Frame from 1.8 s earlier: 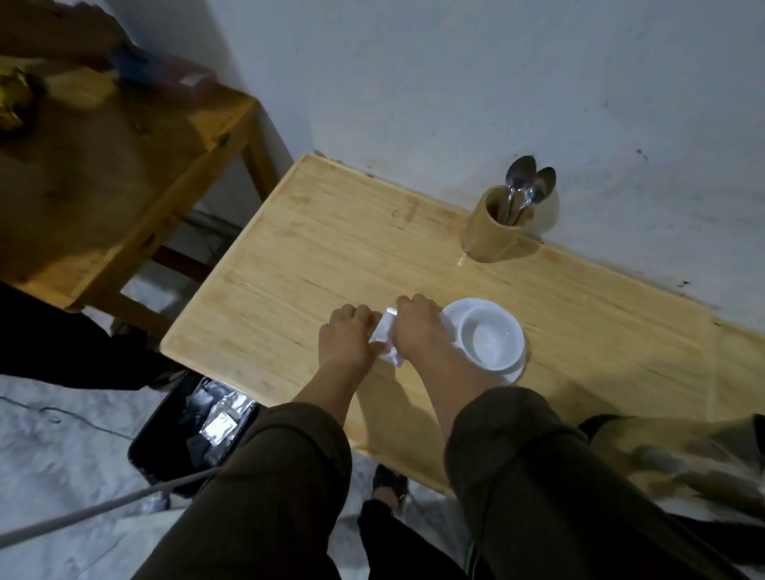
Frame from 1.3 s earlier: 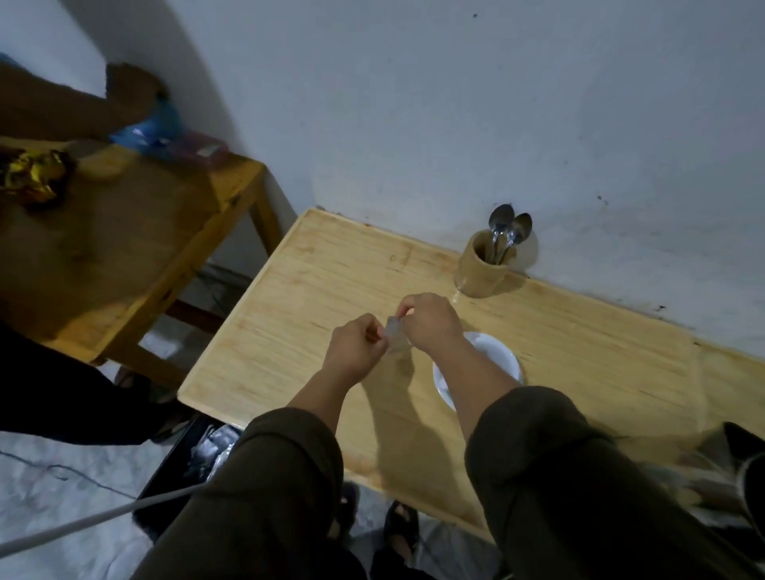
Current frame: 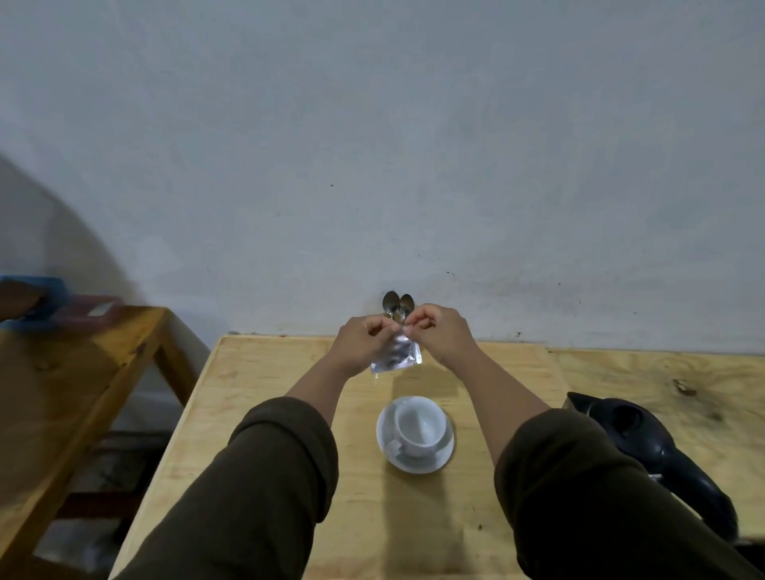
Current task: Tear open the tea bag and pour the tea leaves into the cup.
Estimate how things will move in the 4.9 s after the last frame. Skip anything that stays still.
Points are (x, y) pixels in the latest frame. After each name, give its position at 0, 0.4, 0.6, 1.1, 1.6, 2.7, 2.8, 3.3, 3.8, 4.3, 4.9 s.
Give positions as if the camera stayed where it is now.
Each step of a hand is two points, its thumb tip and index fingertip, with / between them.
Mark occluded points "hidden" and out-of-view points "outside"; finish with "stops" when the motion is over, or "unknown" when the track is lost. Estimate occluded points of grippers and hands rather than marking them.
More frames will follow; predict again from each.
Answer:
silver foil tea sachet: (396, 352) (404, 361) (401, 362) (396, 370) (411, 400) (418, 409) (417, 408) (419, 402) stops
left hand: (396, 325)/(402, 334) (404, 333)/(410, 342) (398, 336)/(407, 343) (392, 343)/(399, 361) (407, 379)/(409, 392) (408, 374)/(396, 408) (407, 374)/(395, 406) (412, 377)/(412, 408) (416, 380)/(417, 407) (414, 380)/(418, 400) (406, 413)/(406, 410)
right hand: (404, 330)/(406, 326) (414, 339)/(416, 338) (411, 341)/(410, 341) (423, 376)/(422, 372) (439, 407)/(433, 406) (437, 415)/(443, 428) (436, 413)/(439, 428) (430, 408)/(435, 417) (428, 403)/(426, 415) (428, 404)/(424, 404) (438, 418)/(436, 375)

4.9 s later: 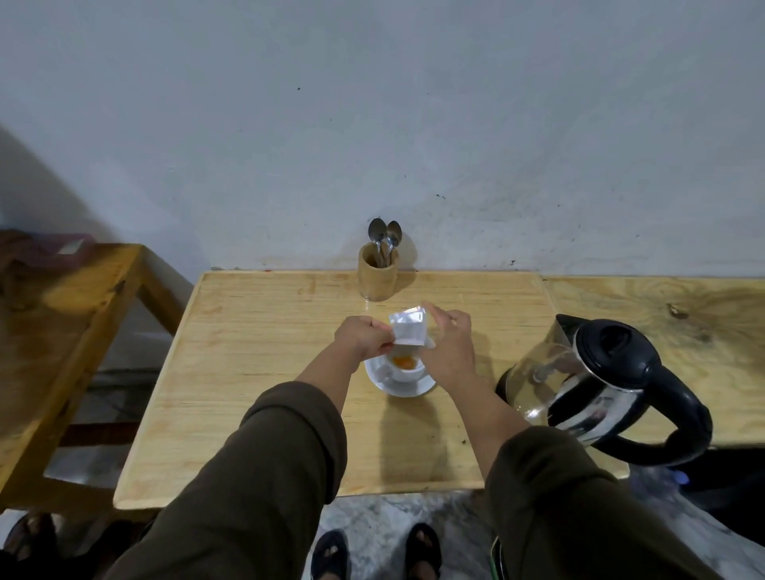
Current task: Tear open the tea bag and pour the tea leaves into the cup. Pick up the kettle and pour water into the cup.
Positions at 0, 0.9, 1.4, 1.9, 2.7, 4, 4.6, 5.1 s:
silver foil tea sachet: (409, 326) (331, 372) stops
steel kettle with black handle: (586, 385) (586, 385) (586, 385) (586, 385) (586, 385) (545, 371) (523, 369) (529, 375)
left hand: (391, 341)/(391, 338) (309, 381)/(317, 377) (308, 384)/(319, 381) (310, 397)/(320, 404) (397, 440)/(382, 417) (401, 397)/(387, 408) (378, 362)/(373, 371) (382, 364)/(375, 373)
right hand: (424, 345)/(423, 303) (341, 393)/(336, 396) (342, 402)/(341, 407) (336, 409)/(344, 400) (447, 378)/(440, 361) (657, 387)/(645, 371) (593, 348)/(587, 337) (594, 345)/(586, 336)

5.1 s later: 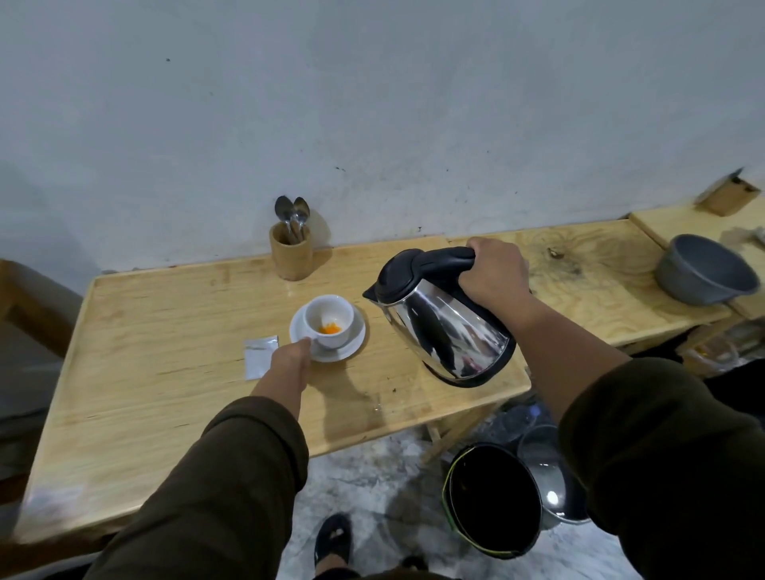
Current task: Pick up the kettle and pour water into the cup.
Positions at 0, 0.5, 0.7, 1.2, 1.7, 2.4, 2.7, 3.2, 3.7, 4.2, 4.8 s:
steel kettle with black handle: (440, 317) (438, 317) (436, 318) (438, 316) (435, 314) (434, 314) (446, 311) (485, 313) (477, 313) (477, 316) (454, 335)
left hand: (308, 335)/(304, 347) (310, 335)/(302, 348) (310, 336)/(302, 348) (309, 335)/(301, 346) (310, 335)/(299, 346) (309, 333)/(304, 346) (317, 360)/(315, 369) (398, 409)/(380, 396) (399, 420)/(379, 392) (398, 408)/(386, 386) (328, 347)/(304, 354)
right hand: (477, 271)/(470, 265) (468, 264)/(460, 253) (464, 265)/(458, 257) (462, 259)/(456, 249) (460, 257)/(455, 243) (466, 263)/(460, 255) (501, 286)/(497, 276) (550, 330)/(545, 311) (542, 332)/(539, 315) (532, 332)/(541, 324) (408, 303)/(399, 285)

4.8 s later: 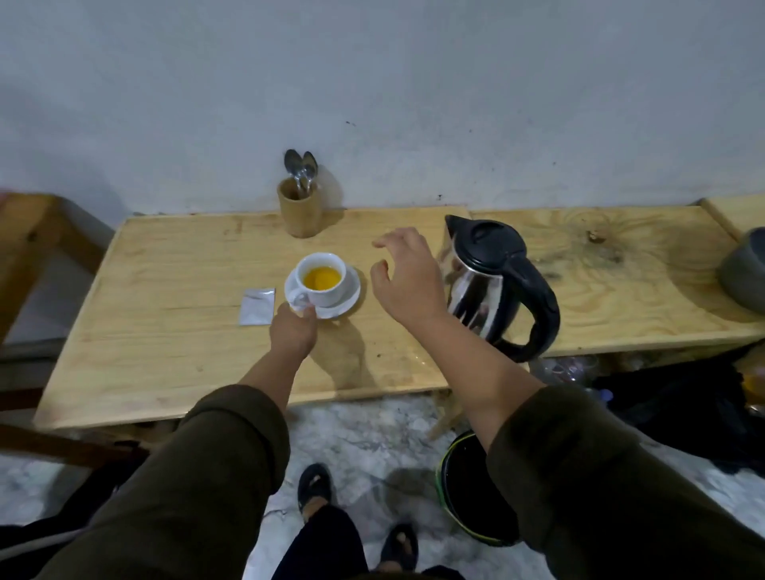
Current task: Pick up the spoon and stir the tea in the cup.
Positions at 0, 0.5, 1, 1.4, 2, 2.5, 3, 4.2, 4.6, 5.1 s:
metal spoon: (310, 173) (310, 173) (310, 173) (313, 171) (321, 124) (347, 268) (328, 277) (327, 262) (320, 263) (321, 258)
left hand: (311, 303)/(291, 307) (304, 286)/(296, 293) (308, 290)/(294, 293) (307, 294)/(293, 294) (311, 288)/(296, 291) (307, 285)/(296, 298) (305, 286)/(300, 303) stops
right hand: (382, 263)/(378, 243) (309, 215)/(304, 222) (313, 174)/(315, 176) (318, 167)/(315, 170) (324, 108)/(319, 110) (319, 255)/(331, 256) (329, 260)/(332, 257) (323, 238)/(319, 246) stops

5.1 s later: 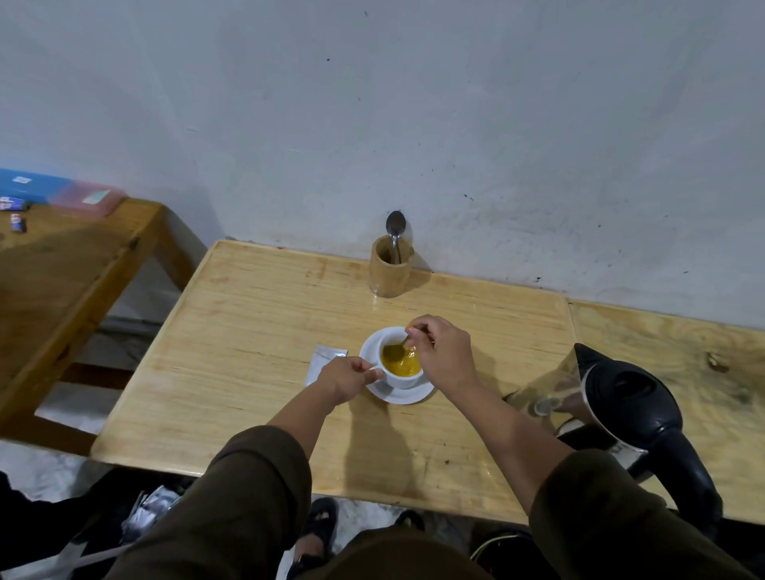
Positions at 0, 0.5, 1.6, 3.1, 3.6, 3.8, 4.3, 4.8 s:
metal spoon: (410, 343) (408, 342) (412, 343) (405, 361) (429, 385) (429, 393) (459, 381) (459, 393)
left hand: (383, 370)/(375, 374) (384, 370)/(375, 372) (385, 373)/(374, 370) (384, 369)/(372, 368) (385, 368)/(373, 366) (385, 369)/(372, 369) (389, 389)/(373, 373) (389, 392)/(370, 368)
right hand: (413, 329)/(409, 332) (413, 329)/(408, 331) (419, 327)/(412, 329) (409, 350)/(405, 351) (447, 400)/(451, 407) (446, 426)/(447, 428) (455, 419)/(458, 416) (457, 419)/(458, 425)

